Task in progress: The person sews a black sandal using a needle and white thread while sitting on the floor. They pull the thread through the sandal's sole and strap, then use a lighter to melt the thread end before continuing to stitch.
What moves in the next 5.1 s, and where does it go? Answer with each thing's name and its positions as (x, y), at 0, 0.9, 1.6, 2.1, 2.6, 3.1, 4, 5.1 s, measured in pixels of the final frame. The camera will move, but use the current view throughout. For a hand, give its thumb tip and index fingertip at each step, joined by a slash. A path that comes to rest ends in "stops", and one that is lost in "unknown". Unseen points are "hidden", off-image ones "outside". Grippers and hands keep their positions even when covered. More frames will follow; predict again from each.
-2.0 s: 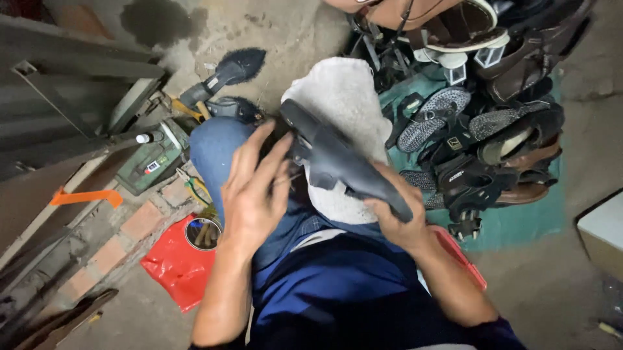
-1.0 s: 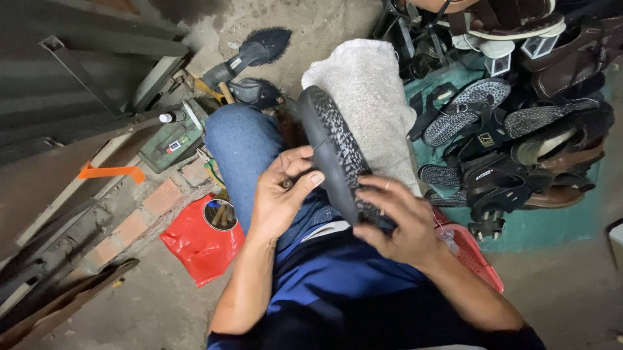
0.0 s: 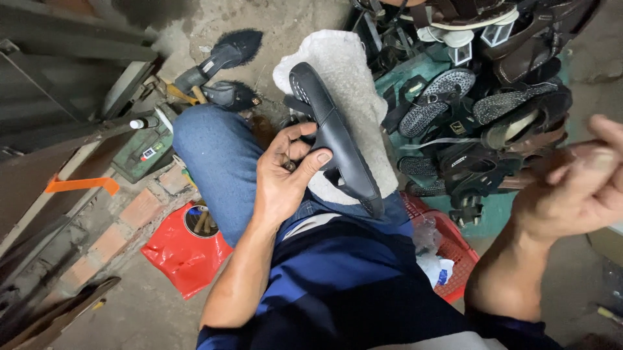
black sandal with white-dashed insole: (335, 139) (358, 157) (351, 152) (355, 151) (358, 147) (356, 148) (356, 147) (311, 153)
wooden-handled sewing awl: (289, 164) (213, 165) (323, 188) (325, 171) (339, 175) (325, 178) (320, 166) hidden
white thread: (458, 142) hidden hidden hidden hidden hidden hidden (348, 149)
left hand: (325, 153)/(313, 128) (228, 162)/(217, 139) (318, 202)/(329, 195) (330, 178)/(343, 154) (335, 191)/(340, 174) (333, 183)/(350, 157) (336, 175)/(345, 146) (276, 179)/(297, 167)
right hand: (604, 155)/(593, 125) (389, 197)/(393, 146) (374, 157)/(380, 135) (379, 148)/(378, 135) (383, 145)/(381, 127) (380, 144)/(378, 137) (377, 141)/(374, 129) (339, 172)/(324, 153)

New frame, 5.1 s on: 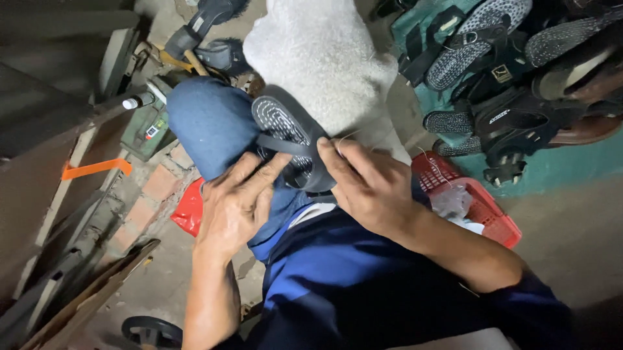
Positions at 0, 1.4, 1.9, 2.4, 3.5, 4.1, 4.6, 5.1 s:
black sandal with white-dashed insole: (300, 146) (275, 162) (277, 180) (277, 180) (287, 156) (288, 157) (287, 155) (282, 159)
wooden-handled sewing awl: hidden hidden (231, 189) hidden hidden hidden (211, 198) (218, 196)
white thread: (349, 134) hidden (345, 194) (268, 167) (282, 136) (264, 152) (253, 162) (259, 153)
left hand: (264, 176)/(289, 159) (262, 160)/(263, 157) (308, 222)/(320, 212) (241, 182)/(247, 174) (267, 160)/(265, 157) (283, 152)/(269, 151) (244, 185)/(203, 189) (236, 189)/(226, 175)
right hand: (339, 163)/(318, 143) (311, 191)/(296, 158) (495, 271)/(447, 124) (456, 105)/(483, 59) (312, 141)/(295, 134) (310, 141)/(274, 119) (321, 149)/(280, 130) (314, 195)/(316, 109)

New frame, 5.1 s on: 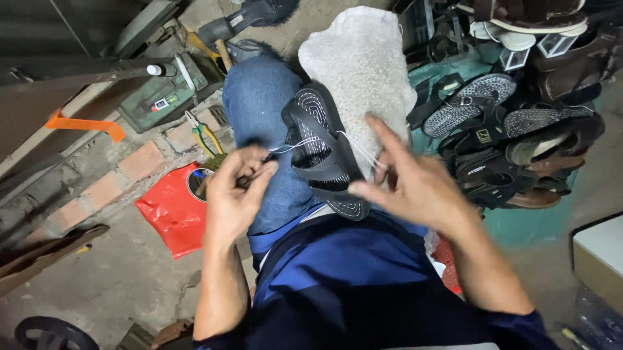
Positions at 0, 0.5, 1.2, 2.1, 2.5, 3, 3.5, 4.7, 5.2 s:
black sandal with white-dashed insole: (325, 152) (331, 165) (329, 172) (330, 173) (330, 173) (330, 173) (330, 173) (371, 156) (371, 157)
wooden-handled sewing awl: (248, 175) (236, 176) (84, 246) (142, 233) (132, 275) hidden hidden (346, 163) (348, 162)
white thread: (311, 140) (303, 149) (250, 175) (294, 165) (290, 176) (318, 191) (295, 166) (298, 152) (298, 152)
left hand: (274, 170)/(267, 155) (260, 156)/(263, 165) (63, 225)/(48, 222) (167, 218)/(173, 229) (163, 258)/(154, 255) (302, 278)/(301, 273) (159, 228)/(161, 229) (348, 188)/(371, 152) (353, 182)/(374, 150)
right hand: (352, 190)/(367, 115) (356, 196)/(357, 148) (341, 211)/(358, 158) (423, 157)/(427, 149) (383, 158)/(386, 152) (507, 204)/(481, 224) (388, 196)/(393, 172) (414, 166)/(405, 146) (416, 169)/(403, 145)

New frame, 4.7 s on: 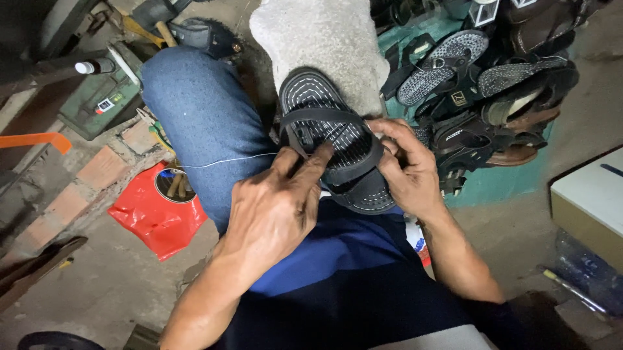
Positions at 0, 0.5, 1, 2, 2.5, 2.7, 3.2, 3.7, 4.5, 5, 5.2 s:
black sandal with white-dashed insole: (336, 142) (336, 143) (313, 139) (320, 140) (321, 146) (320, 148) (291, 164) (293, 173) (296, 170) (297, 166) (302, 167)
white thread: (238, 158) (238, 158) (238, 158) (238, 158) (238, 158) (238, 158) (302, 141) (304, 157) (310, 159) (267, 161) (273, 160)
left hand: (311, 185)/(329, 143) (315, 177)/(333, 140) (279, 151)/(303, 140) (300, 146)/(326, 134) (302, 147)/(325, 135) (304, 145)/(327, 133) (268, 155)/(275, 155) (281, 160)/(281, 156) (296, 161)/(277, 148) (293, 156)/(242, 143) (292, 158)/(247, 149)
right hand: (382, 148)/(370, 127) (384, 152)/(367, 128) (350, 159)/(332, 132) (356, 151)/(337, 125) (358, 152)/(338, 125) (357, 157)/(336, 130) (357, 162)/(355, 158) (327, 168)/(331, 159) (332, 155)/(299, 128) (331, 139)/(297, 136) (330, 144)/(298, 142)

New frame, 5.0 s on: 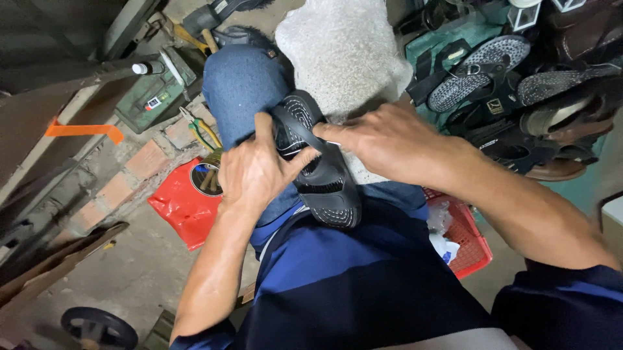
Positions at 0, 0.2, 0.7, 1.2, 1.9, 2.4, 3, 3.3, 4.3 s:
black sandal with white-dashed insole: (318, 159) (324, 159) (315, 158) (308, 163) (319, 160) (301, 167) (299, 164) (299, 159) (301, 157)
wooden-handled sewing awl: hidden hidden (239, 177) (245, 172) (193, 196) (158, 200) hidden hidden hidden
white thread: (290, 151) (291, 152) (285, 152) (291, 145) (276, 164) (285, 148) (293, 146) (298, 144) (291, 145)
left hand: (317, 151)/(270, 137) (315, 153)/(274, 143) (266, 174)/(241, 188) (277, 162)/(275, 157) (225, 186)/(231, 193) (179, 184)/(181, 187) (261, 171)/(267, 169) (257, 180)/(263, 181) (301, 191)/(298, 175)
right hand: (354, 135)/(321, 132) (352, 140)/(321, 137) (359, 151)/(335, 142) (402, 203)/(407, 213) (358, 199)/(356, 156) (337, 205)/(344, 179) (331, 178)/(313, 142) (331, 175)/(306, 138) (341, 208)/(352, 149)

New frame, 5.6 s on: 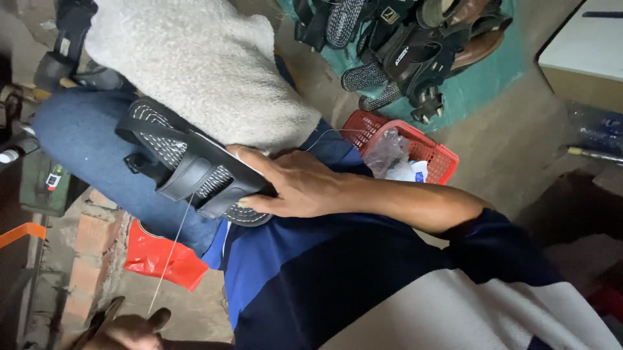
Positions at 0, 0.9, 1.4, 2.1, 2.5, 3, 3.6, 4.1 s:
wooden-handled sewing awl: (151, 326) (113, 280) (138, 218) (157, 238) (207, 262) hidden hidden hidden
white thread: (178, 236) (204, 133) (213, 128) (226, 137) (69, 246) (79, 236) (192, 157) (207, 159)
left hand: (156, 341)/(161, 339) (65, 265)/(98, 248) (109, 210)/(95, 199) (118, 232)/(158, 223) (185, 265)/(194, 269) unknown
right hand: (245, 204)/(234, 149) (333, 70)/(327, 85) (319, 53)/(306, 71) outside/(213, 36) outside outside outside outside

